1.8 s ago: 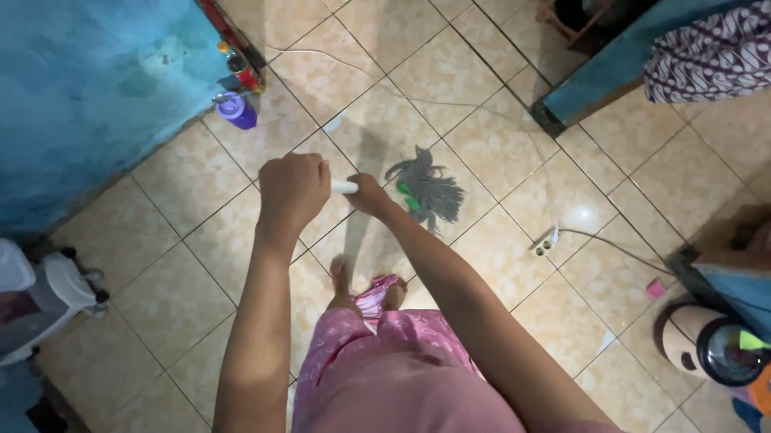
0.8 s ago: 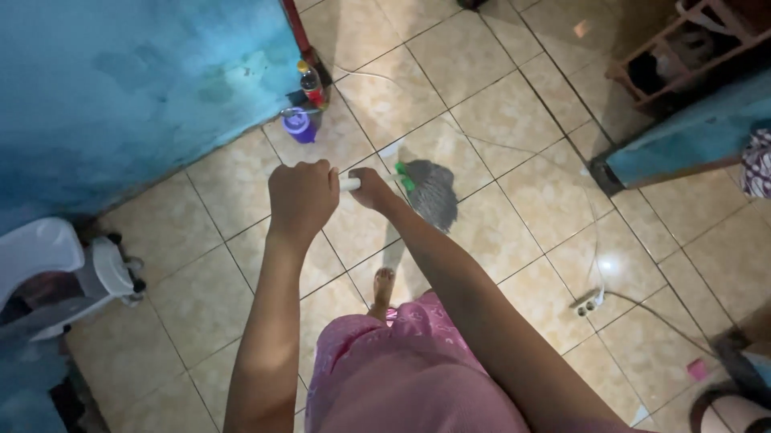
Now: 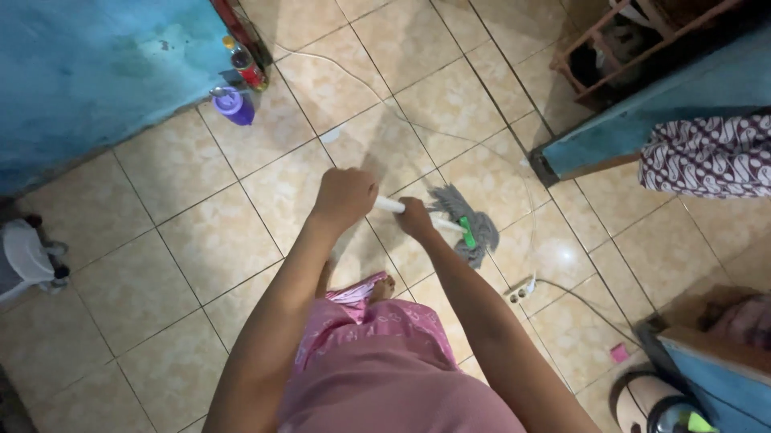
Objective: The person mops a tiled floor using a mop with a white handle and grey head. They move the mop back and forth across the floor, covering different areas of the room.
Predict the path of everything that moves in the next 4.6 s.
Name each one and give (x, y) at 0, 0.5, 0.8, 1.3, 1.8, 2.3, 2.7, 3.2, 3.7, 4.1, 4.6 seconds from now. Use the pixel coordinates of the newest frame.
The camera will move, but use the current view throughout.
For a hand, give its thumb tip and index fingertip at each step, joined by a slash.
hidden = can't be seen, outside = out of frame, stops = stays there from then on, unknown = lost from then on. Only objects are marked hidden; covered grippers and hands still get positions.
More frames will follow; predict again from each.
mop with white handle and grey head: (443, 224) (375, 180) (414, 208) (429, 256) (338, 217) outside outside outside outside outside outside
left hand: (369, 184)/(365, 198) (320, 166)/(308, 184) (359, 154)/(350, 172) (364, 205)/(362, 211) (269, 125)/(255, 138) (403, 414)/(392, 402) outside outside outside outside outside
right hand: (397, 209)/(395, 208) (328, 179)/(327, 168) (363, 188)/(364, 186) (393, 229)/(394, 226) (305, 175)/(311, 170) (388, 379)/(391, 375) outside outside outside outside outside

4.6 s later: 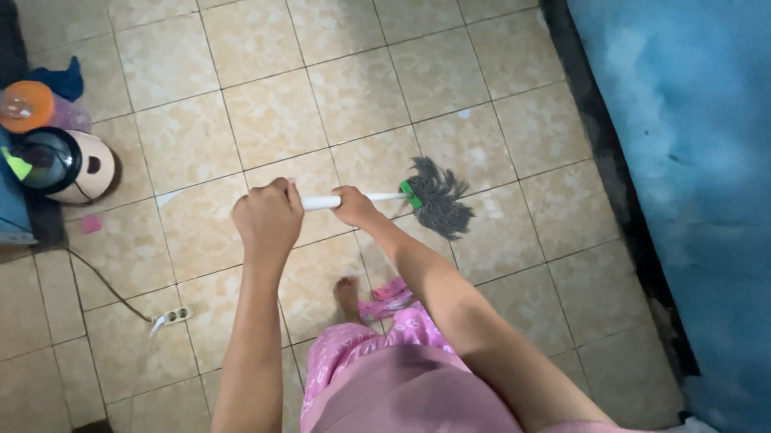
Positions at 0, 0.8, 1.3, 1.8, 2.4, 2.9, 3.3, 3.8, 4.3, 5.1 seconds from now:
mop with white handle and grey head: (381, 196) (539, 194) (468, 90) (610, 189) (661, 159) (665, 217) (575, 175) (424, 103) (523, 198) (486, 188)
left hand: (290, 188)/(287, 198) (506, 147)/(489, 155) (422, 6)/(413, 20) (640, 97)/(623, 104) (695, 106)/(673, 111) (678, 137)/(653, 145) (557, 99)/(540, 110) (370, 54)/(364, 68) (482, 131)/(478, 143) (479, 186)/(473, 203)
right hand: (329, 205)/(328, 193) (490, 191)/(492, 184) (414, 86)/(413, 83) (566, 161)/(562, 154) (586, 152)/(584, 149) (599, 192)/(593, 186) (512, 161)/(514, 152) (371, 113)/(374, 113) (472, 181)/(472, 178) (437, 200)/(434, 197)

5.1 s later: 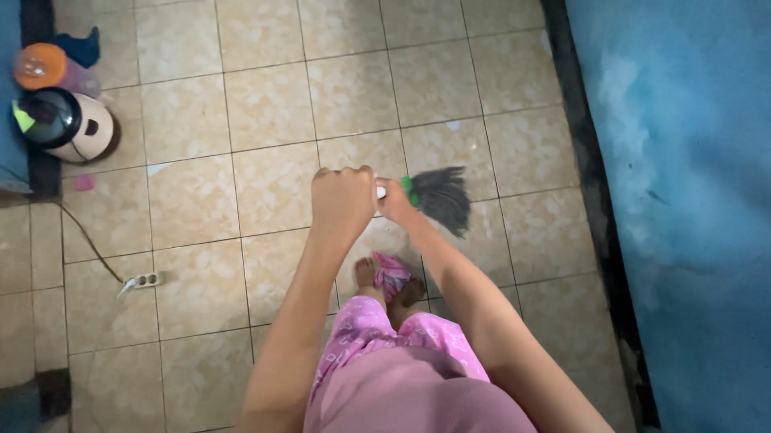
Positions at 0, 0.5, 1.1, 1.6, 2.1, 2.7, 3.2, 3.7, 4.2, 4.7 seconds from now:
mop with white handle and grey head: (407, 188) (420, 202) (252, 98) (268, 64) outside outside outside outside outside outside
left hand: (367, 178)/(361, 194) (360, 149)/(356, 162) (163, 92)/(165, 104) (167, 41)/(173, 56) outside outside outside outside outside outside
right hand: (377, 197)/(375, 194) (390, 191)/(393, 196) (242, 134)/(239, 129) (240, 97)/(245, 102) (381, 31)/(385, 27) outside outside outside outside outside

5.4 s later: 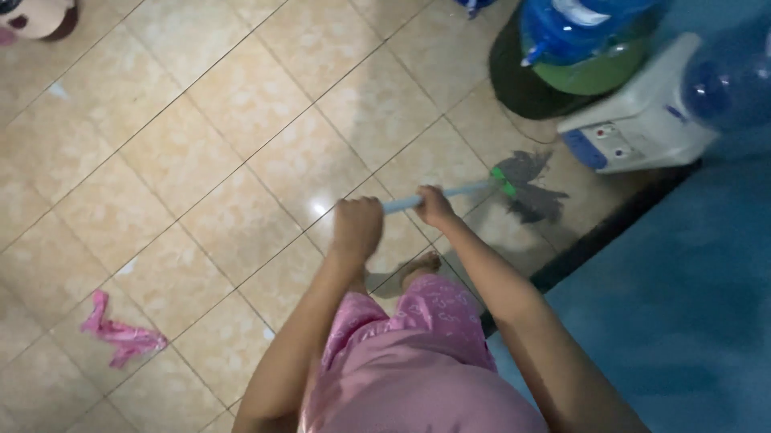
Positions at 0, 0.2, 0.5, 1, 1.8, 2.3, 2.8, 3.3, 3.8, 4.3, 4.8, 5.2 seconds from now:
mop with white handle and grey head: (458, 190) (364, 187) (310, 179) (441, 235) outside outside (407, 62) outside (304, 72) (390, 254) (146, 62) outside
left hand: (369, 214)/(370, 215) (252, 220)/(249, 228) (182, 199)/(170, 216) (371, 214)/(370, 222) outside outside outside outside outside (329, 213)/(324, 215) outside outside
right hand: (416, 205)/(416, 198) (324, 204)/(324, 202) (270, 195)/(268, 192) (412, 225)/(424, 219) outside/(313, 3) (359, 10)/(364, 8) (368, 85)/(379, 81) outside (267, 72)/(279, 64) (380, 240)/(380, 239) (142, 84)/(140, 78) (77, 47)/(69, 39)

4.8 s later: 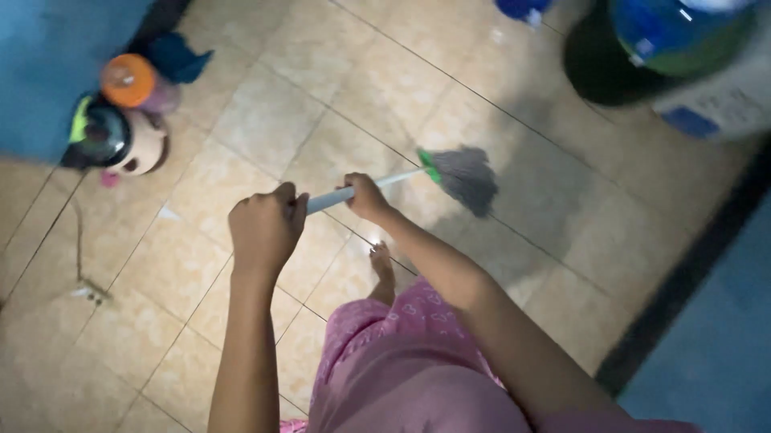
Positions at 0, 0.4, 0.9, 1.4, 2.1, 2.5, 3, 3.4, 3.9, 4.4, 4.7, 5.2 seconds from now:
mop with white handle and grey head: (390, 179) (289, 138) outside outside outside outside (75, 118) (81, 17) outside outside (52, 153) (71, 144)
left hand: (303, 202)/(292, 207) (197, 188)/(196, 199) (313, 22)/(315, 31) outside outside (173, 5)/(177, 12) (34, 169)/(45, 177) (22, 67)/(34, 79) outside outside/(7, 22) (11, 193)/(21, 200) (7, 186)/(20, 193)
right hand: (346, 196)/(346, 192) (276, 181)/(268, 176) (359, 49)/(352, 41) (273, 44)/(265, 40) (311, 13)/(300, 4) (257, 39)/(254, 39) (128, 187)/(123, 187) (120, 90)/(112, 90) outside (115, 47)/(116, 50) (125, 206)/(126, 204) (129, 195)/(136, 192)

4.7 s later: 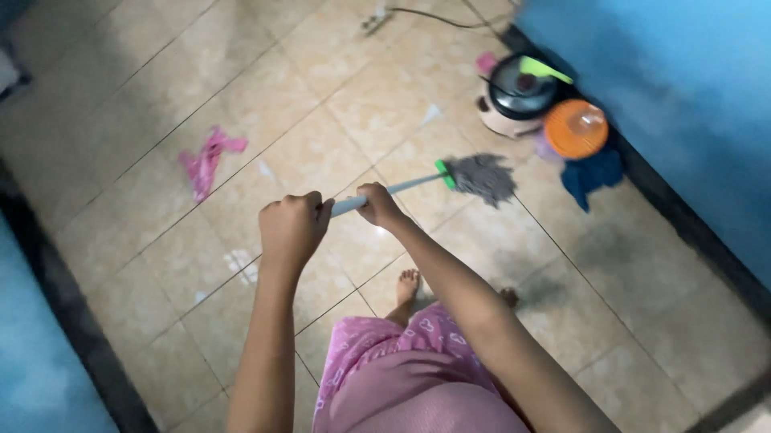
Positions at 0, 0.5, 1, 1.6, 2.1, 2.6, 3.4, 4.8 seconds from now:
mop with white handle and grey head: (406, 185) (400, 218) (522, 325) (308, 179) (298, 218) (389, 397) (145, 195) (129, 300)
left hand: (326, 207)/(315, 217) (328, 214)/(321, 219) (463, 293)/(459, 291) (197, 159)/(180, 160) (213, 193)/(199, 192) (330, 380)/(327, 389) (2, 179)/outside outside
right hand: (357, 204)/(360, 204) (365, 212)/(370, 216) (474, 296)/(479, 305) (277, 181)/(285, 176) (279, 199)/(281, 198) (380, 357)/(386, 361) (129, 185)/(132, 179) (139, 258)/(153, 249)

